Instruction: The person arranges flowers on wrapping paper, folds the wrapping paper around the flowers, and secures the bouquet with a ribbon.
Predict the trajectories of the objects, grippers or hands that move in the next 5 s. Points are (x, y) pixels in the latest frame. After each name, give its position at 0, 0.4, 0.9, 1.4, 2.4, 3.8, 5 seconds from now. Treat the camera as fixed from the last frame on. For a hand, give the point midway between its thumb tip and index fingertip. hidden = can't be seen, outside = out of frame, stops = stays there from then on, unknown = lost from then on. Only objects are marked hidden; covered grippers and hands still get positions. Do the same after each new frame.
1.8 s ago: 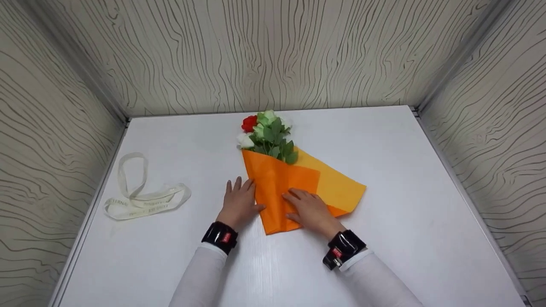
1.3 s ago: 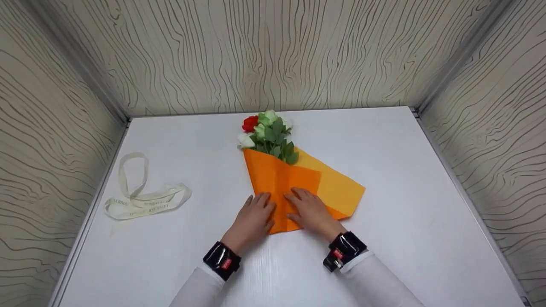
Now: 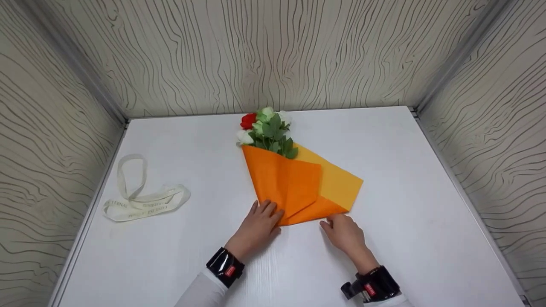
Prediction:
orange wrapping paper: (292, 183) (291, 184) (286, 181) (279, 178) (264, 175) (259, 178) (271, 189)
bunch of red and white flowers: (267, 131) (267, 131) (267, 131) (267, 131) (267, 131) (267, 131) (282, 137)
left hand: (288, 228) (287, 228) (285, 228) (283, 230) (273, 222) (276, 223) (287, 225)
right hand: (329, 231) (323, 227) (311, 226) (299, 221) (280, 223) (284, 218) (291, 230)

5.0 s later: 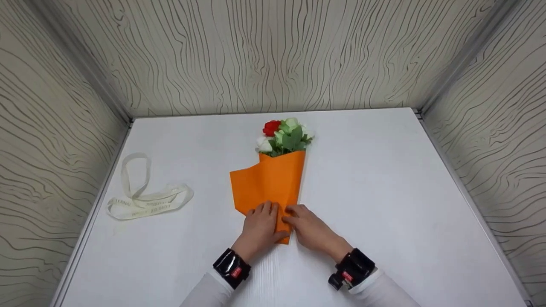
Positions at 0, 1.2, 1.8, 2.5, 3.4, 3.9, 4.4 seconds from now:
right hand: (293, 230) (304, 194) (299, 197) (302, 183) (299, 222) (301, 212) (305, 199)

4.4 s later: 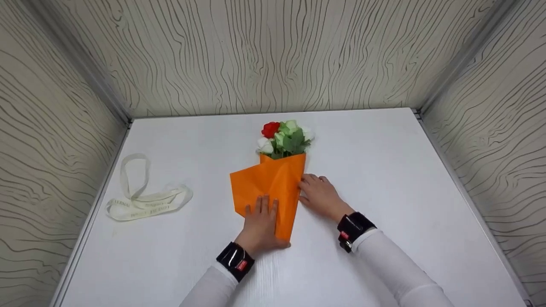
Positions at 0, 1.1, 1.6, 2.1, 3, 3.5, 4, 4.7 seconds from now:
right hand: (304, 200) (306, 182) (308, 181) (303, 209) (306, 236) unknown

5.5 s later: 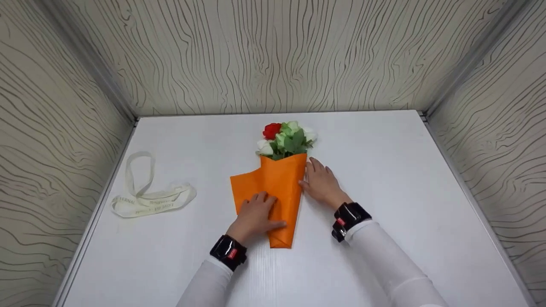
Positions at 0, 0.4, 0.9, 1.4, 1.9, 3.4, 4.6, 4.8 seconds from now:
orange wrapping paper: (274, 192) (274, 192) (277, 190) (301, 175) (311, 159) stops
bunch of red and white flowers: (286, 140) (286, 140) (289, 139) (316, 129) (335, 118) stops
cream ribbon: (151, 199) (151, 199) (151, 199) (151, 199) (151, 199) (159, 197) (242, 196) (244, 197)
left hand: (287, 219) (273, 214) (269, 216) (269, 219) (269, 219) (213, 205) (276, 230) (276, 228)
right hand: (308, 181) (285, 223) (282, 232) (300, 213) (305, 192) (289, 208) (278, 229) (277, 230)

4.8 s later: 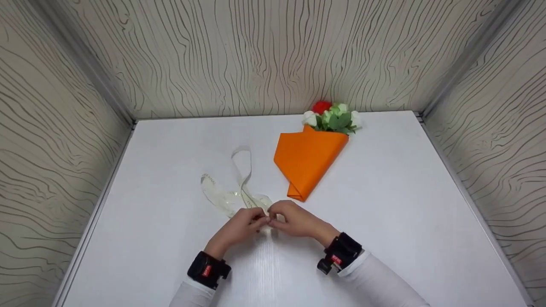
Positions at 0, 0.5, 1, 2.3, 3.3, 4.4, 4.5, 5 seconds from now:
cream ribbon: (243, 199) (266, 208) (277, 190) (276, 170) (283, 197) (288, 208) stops
left hand: (275, 230) (248, 213) (210, 200) (136, 193) (149, 208) (150, 214) (152, 215) (157, 216)
right hand: (276, 231) (303, 216) (355, 194) (427, 164) (430, 193) (446, 203) stops

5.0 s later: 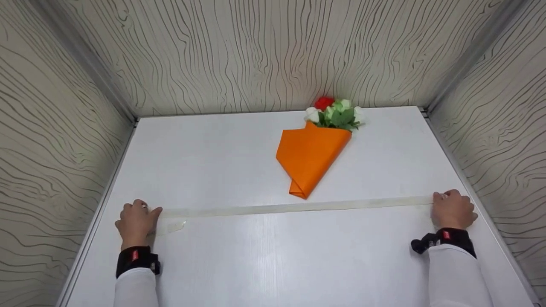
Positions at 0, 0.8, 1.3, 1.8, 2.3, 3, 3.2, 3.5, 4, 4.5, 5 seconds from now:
orange wrapping paper: (311, 155) (311, 155) (307, 157) (298, 159) (300, 159) (297, 157) (298, 158) (297, 158) (298, 160) (304, 159) hidden
bunch of red and white flowers: (334, 114) (334, 114) (334, 114) (319, 115) (320, 115) (317, 113) (317, 113) (317, 113) (317, 115) (317, 113) hidden
left hand: (160, 213) (240, 201) (285, 208) (295, 200) (298, 201) (296, 196) (295, 196) (295, 194) (295, 192) (297, 186) unknown
right hand: (447, 200) (348, 183) (304, 193) (300, 199) (322, 187) (311, 184) stops

